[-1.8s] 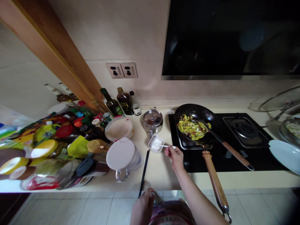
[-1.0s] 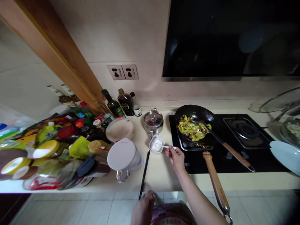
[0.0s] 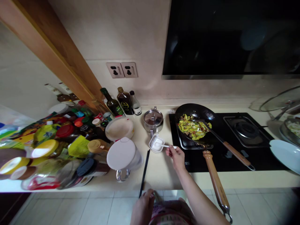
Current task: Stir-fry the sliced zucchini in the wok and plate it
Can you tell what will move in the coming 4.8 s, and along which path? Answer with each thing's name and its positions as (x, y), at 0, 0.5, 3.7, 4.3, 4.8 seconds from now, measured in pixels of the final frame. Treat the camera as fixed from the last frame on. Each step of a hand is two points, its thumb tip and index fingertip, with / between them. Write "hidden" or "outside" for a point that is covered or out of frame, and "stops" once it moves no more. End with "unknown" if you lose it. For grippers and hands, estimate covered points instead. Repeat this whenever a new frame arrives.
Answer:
small white plastic spoon: (167, 146) (167, 146) (160, 145) hidden hidden
yellow-green seasoning pouch: (45, 132) (45, 132) (35, 131) outside (217, 159)
small white screw cap: (49, 122) (49, 122) hidden hidden (170, 123)
left hand: (150, 196)/(154, 194) (151, 196)/(154, 193) (33, 132)/(31, 133) outside (215, 144)/(235, 120)

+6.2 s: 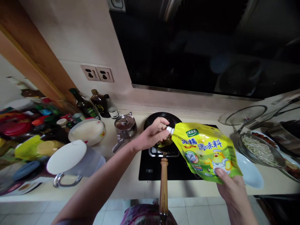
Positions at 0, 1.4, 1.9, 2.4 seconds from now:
yellow-green seasoning pouch: (205, 152) (194, 146) stops
small white screw cap: (169, 130) (131, 162) (131, 163) (129, 164)
left hand: (169, 130)/(170, 129) (128, 154)/(132, 166) stops
right hand: (214, 165)/(216, 150) (200, 154)/(209, 151) (202, 155)/(210, 152) (200, 156)/(208, 152)

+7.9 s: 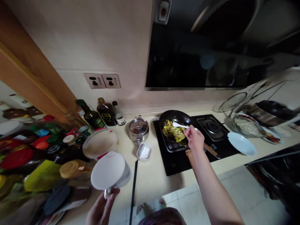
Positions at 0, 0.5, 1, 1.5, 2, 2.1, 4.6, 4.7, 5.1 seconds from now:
metal spatula with wooden handle: (205, 146) (205, 146) (205, 146) (232, 127) (230, 129) (229, 129) (209, 119) (217, 117) (217, 118)
small white plastic spoon: (180, 126) (150, 150) (151, 153) stops
clear water pitcher with white lid: (111, 171) (108, 171) (132, 174) (185, 147) (185, 144) (185, 143) (102, 173) stops
left hand: (115, 196)/(117, 191) (102, 189)/(104, 196) (126, 190)/(123, 187) (188, 135)/(181, 148) (195, 125)/(186, 133) (196, 125)/(187, 132) unknown
right hand: (186, 125)/(187, 129) (152, 146)/(154, 149) (209, 146)/(200, 142) (239, 126)/(232, 127) (238, 126)/(229, 129) (238, 126)/(229, 129) (211, 114)/(210, 114) (211, 114)/(210, 114) (214, 117)/(213, 117)

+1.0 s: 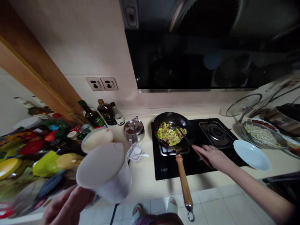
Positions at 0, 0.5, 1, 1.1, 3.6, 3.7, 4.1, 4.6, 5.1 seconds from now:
metal spatula with wooden handle: (192, 146) (228, 134) (231, 136) (230, 136) (196, 124) (206, 122) (207, 123) (207, 123) (204, 121)
clear water pitcher with white lid: (107, 173) (168, 152) (168, 148) (169, 148) (90, 168) stops
left hand: (92, 186)/(94, 184) (167, 139)/(158, 152) (180, 129)/(168, 137) (181, 129)/(169, 136) unknown
right hand: (203, 153)/(192, 148) (235, 134)/(228, 135) (235, 133)/(225, 136) (234, 133)/(225, 136) (201, 118)/(200, 118) (202, 118)/(202, 118) (205, 122)/(204, 122) (200, 114)/(201, 116) (204, 117)/(203, 117)

